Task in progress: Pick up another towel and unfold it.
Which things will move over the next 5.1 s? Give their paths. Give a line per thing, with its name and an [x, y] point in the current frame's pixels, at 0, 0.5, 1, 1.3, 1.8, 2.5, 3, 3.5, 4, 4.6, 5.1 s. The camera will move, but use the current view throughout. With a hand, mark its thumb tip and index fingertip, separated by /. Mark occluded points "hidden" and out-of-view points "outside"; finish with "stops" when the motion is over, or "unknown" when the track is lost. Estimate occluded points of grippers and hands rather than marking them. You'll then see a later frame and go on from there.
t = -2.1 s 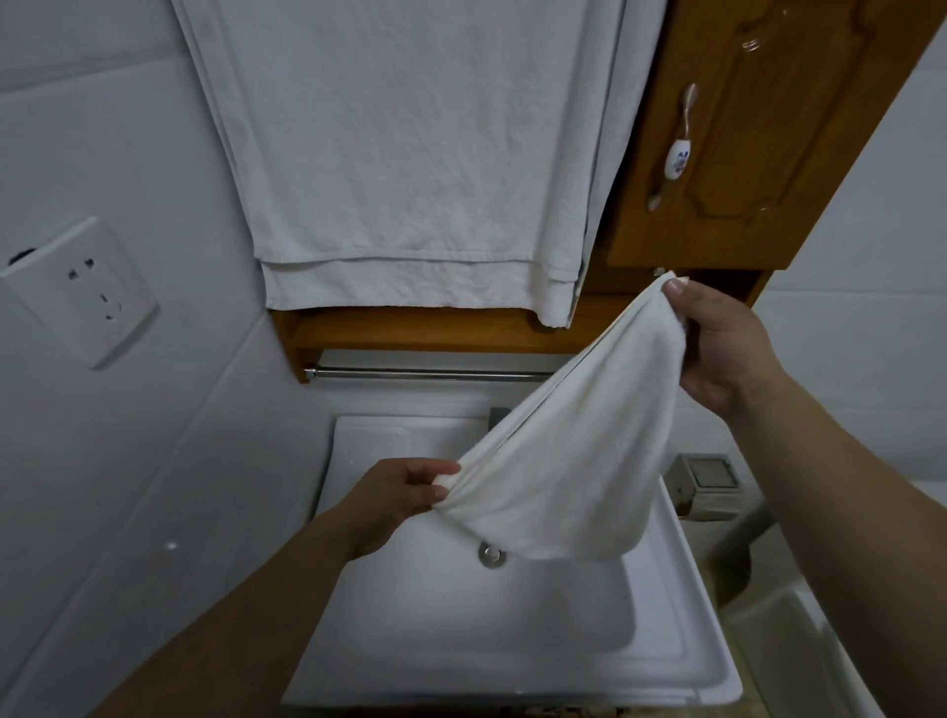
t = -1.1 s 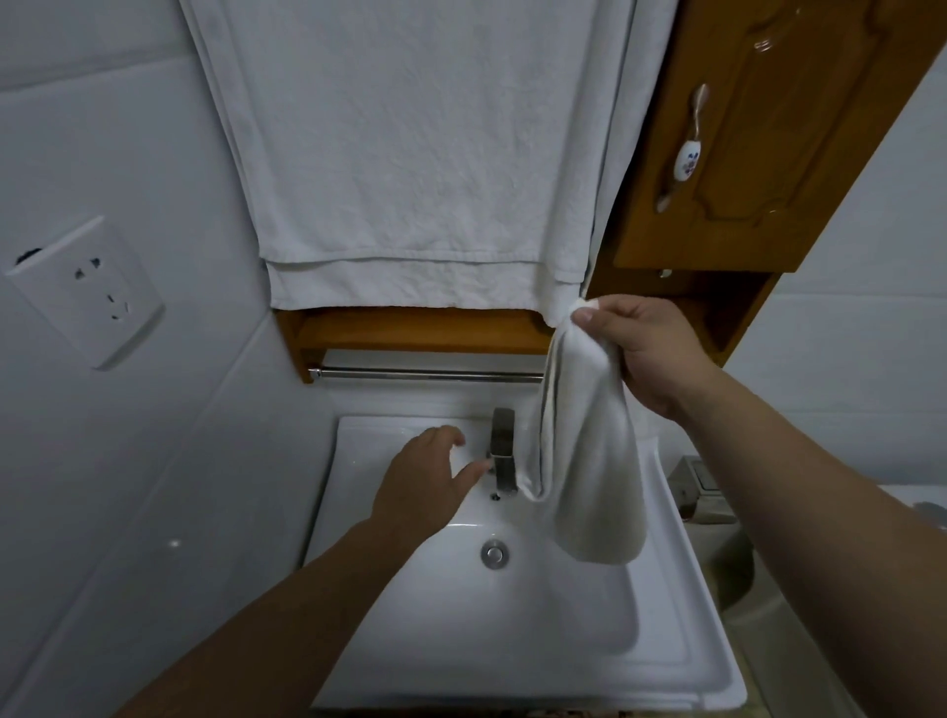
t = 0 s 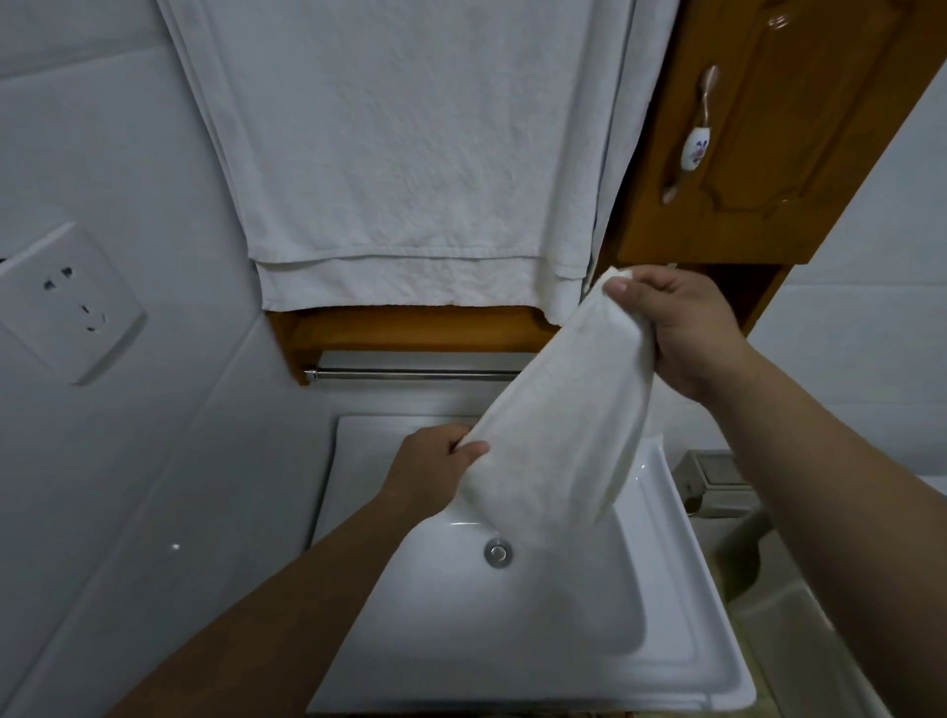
small white hand towel: [565, 422] [553, 444] [501, 429] [506, 440] [494, 500] [512, 455] [499, 459] [514, 486] [527, 469] [515, 486] [535, 493]
left hand: [484, 437]/[482, 455] [456, 438]/[451, 444] [445, 390]/[432, 397] [492, 385]/[473, 385] [500, 419]/[481, 406] [467, 406]/[463, 375] [475, 415]/[464, 366] [494, 391]/[494, 391] [496, 401]/[490, 399] [476, 398]/[458, 442] [517, 443]/[487, 418]
right hand: [608, 281]/[596, 288] [637, 298]/[633, 298] [635, 317]/[630, 320] [527, 360]/[522, 343] [488, 424]/[483, 423] [541, 381]/[525, 380] [531, 389]/[519, 388] [522, 389]/[508, 391] [528, 386]/[515, 383] [520, 401]/[507, 398] [534, 416]/[520, 413]

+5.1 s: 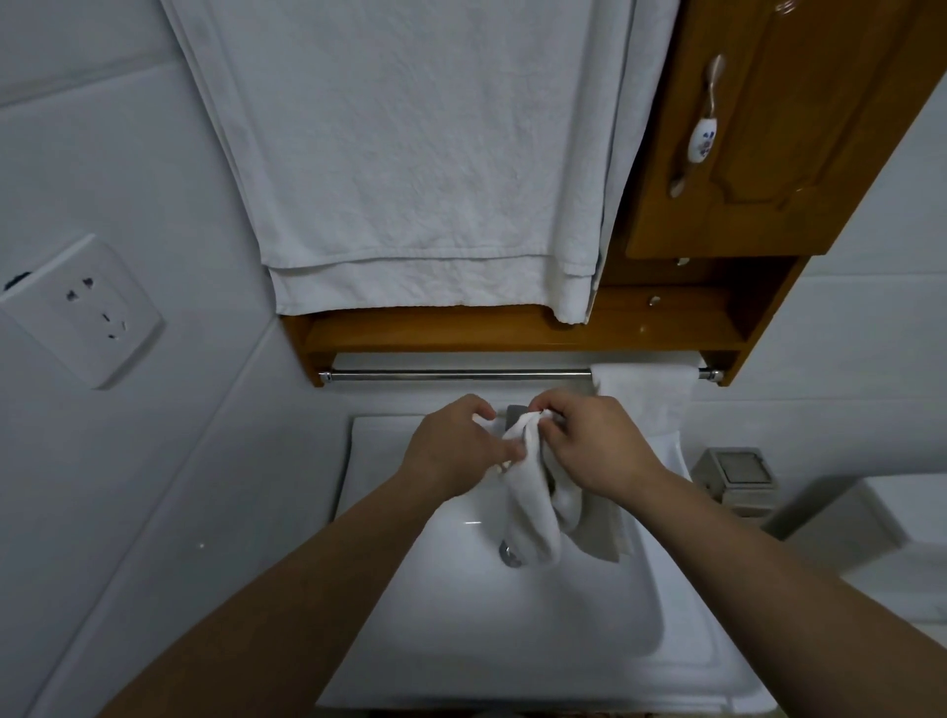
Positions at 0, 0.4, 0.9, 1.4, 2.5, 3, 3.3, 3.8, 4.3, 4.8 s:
small white hand towel: [545, 491] [539, 498] [530, 480] [521, 492] [559, 498] [524, 513] [535, 514] [519, 511] [527, 508] [541, 470]
left hand: [526, 442]/[496, 417] [515, 432]/[513, 453] [490, 437]/[501, 441] [501, 424]/[514, 421] [533, 450]/[515, 438] [526, 447]/[529, 429] [522, 440]/[512, 430] [524, 443]/[501, 424] [517, 440]/[495, 427] [425, 407]/[414, 435]
right hand: [542, 415]/[529, 412] [547, 414]/[532, 412] [555, 422]/[540, 422] [555, 418]/[535, 416] [576, 426]/[561, 427] [565, 438]/[549, 420] [536, 444]/[517, 438] [529, 436]/[521, 442] [538, 423]/[528, 426] [675, 399]/[669, 394]

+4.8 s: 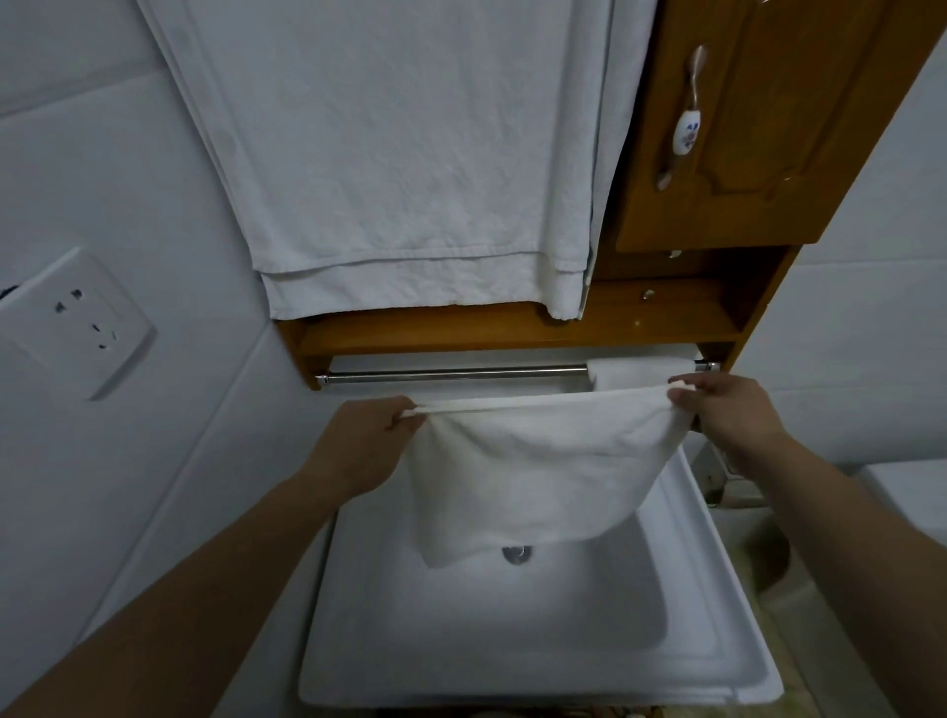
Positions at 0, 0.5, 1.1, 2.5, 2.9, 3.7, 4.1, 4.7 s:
small white hand towel: [536, 466] [543, 475] [536, 455] [548, 452] [517, 459] [493, 443] [472, 476] [469, 451]
left hand: [419, 407]/[408, 436] [439, 436]/[425, 448] [402, 429]/[396, 428] [538, 346]/[531, 352] [474, 297]/[464, 308] [390, 311]/[381, 318] [364, 318]/[351, 326] [371, 303]/[351, 312]
right hand: [669, 392]/[664, 388] [680, 387]/[674, 385] [642, 367]/[633, 365] [533, 380]/[540, 357] [571, 439]/[576, 455] [611, 433]/[606, 422] [574, 461]/[562, 456] [576, 455]/[571, 461]

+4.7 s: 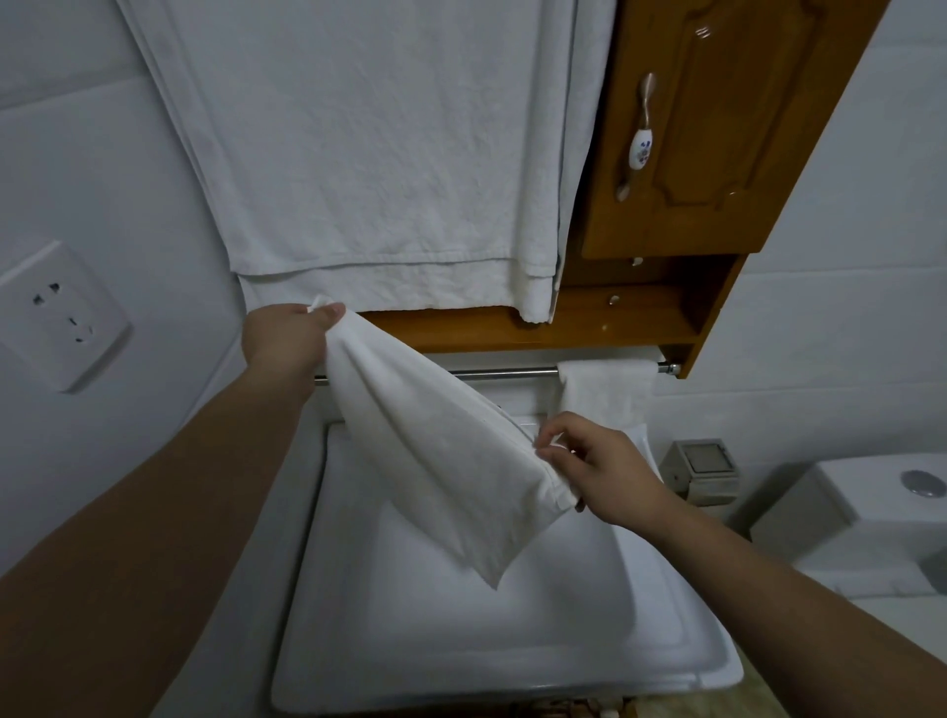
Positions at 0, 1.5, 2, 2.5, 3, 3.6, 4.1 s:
small white hand towel: [444, 444] [463, 437] [465, 420] [459, 427] [454, 425] [465, 411] [520, 408]
left hand: [348, 302]/[329, 312] [376, 276]/[358, 287] [379, 271]/[357, 273] [374, 271]/[357, 280] [371, 269]/[348, 273] [378, 274]/[363, 286] [393, 332]/[399, 332]
right hand: [545, 446]/[539, 451] [570, 445]/[562, 453] [582, 425]/[573, 436] [569, 441]/[565, 454] [568, 458]/[559, 466] [595, 425]/[590, 437] [655, 344]/[652, 346]

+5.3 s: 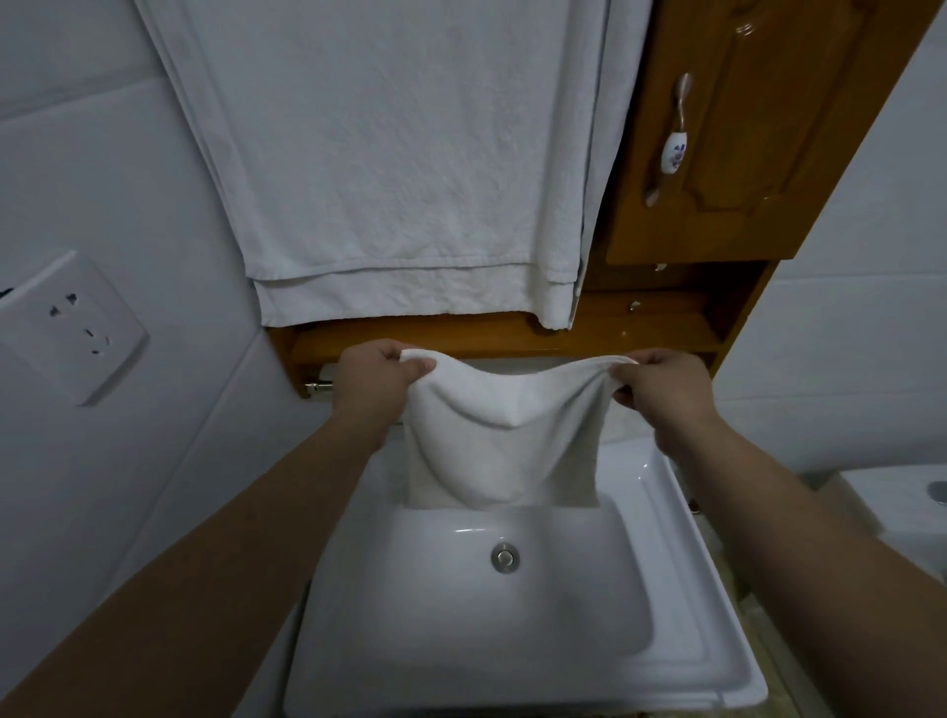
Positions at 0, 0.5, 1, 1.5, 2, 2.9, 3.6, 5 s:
small white hand towel: [506, 434] [516, 472] [511, 432] [513, 463] [525, 498] [550, 487] [517, 471] [490, 429]
left hand: [430, 358]/[421, 354] [524, 345]/[528, 346] [404, 343]/[381, 344] [437, 355]/[424, 359] [536, 366]/[549, 366] [533, 351]/[551, 368] [498, 365]/[512, 355] [482, 308]/[485, 305]
right hand: [615, 366]/[614, 364] [544, 350]/[534, 347] [665, 381]/[660, 378] [628, 378]/[625, 377] [553, 382]/[536, 377] [530, 367]/[536, 364] [552, 446]/[547, 440] [559, 339]/[556, 341]

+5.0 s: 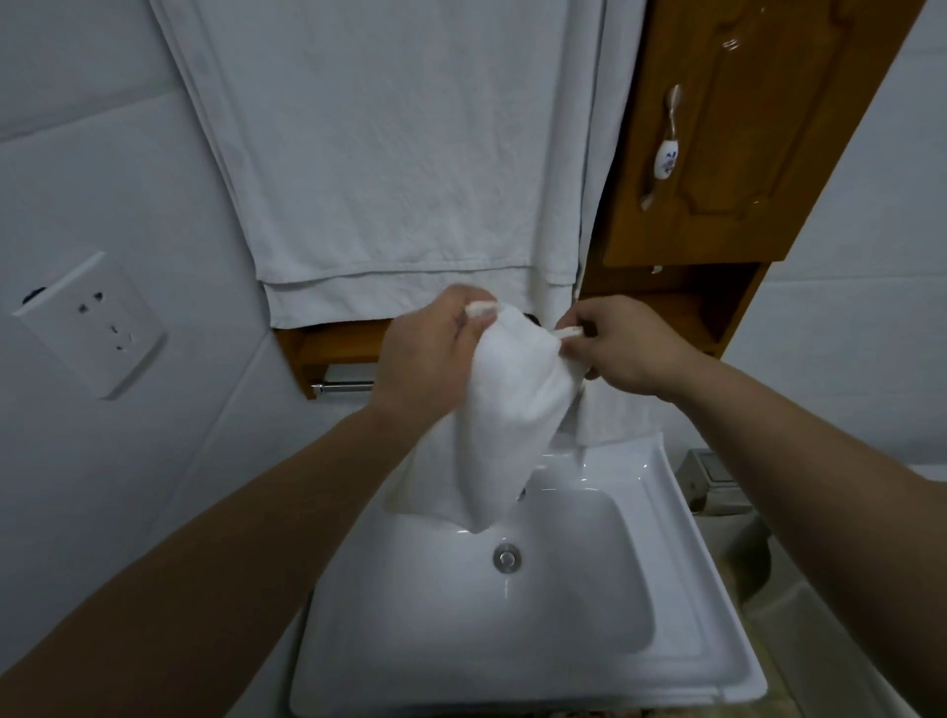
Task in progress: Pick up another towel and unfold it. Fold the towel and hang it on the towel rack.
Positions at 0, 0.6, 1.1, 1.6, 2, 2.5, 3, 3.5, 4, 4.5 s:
small white hand towel: [493, 422] [548, 478] [520, 392] [489, 415] [469, 437] [428, 406] [418, 387] [424, 417] stops
left hand: [484, 305]/[488, 302] [524, 429]/[534, 416] [475, 327]/[471, 327] [433, 324]/[429, 328] [411, 379]/[411, 382] [390, 363]/[389, 371] [380, 340]/[379, 340] [386, 380]/[386, 377] [395, 400]/[358, 390] [405, 385]/[409, 397]
right hand: [558, 336]/[555, 338] [554, 354]/[550, 355] [539, 338]/[532, 336] [527, 337]/[525, 338] [512, 374]/[514, 370] [476, 360]/[476, 359] [456, 367]/[458, 363] [434, 393]/[441, 366] [427, 379]/[452, 372] [453, 385]/[462, 370]

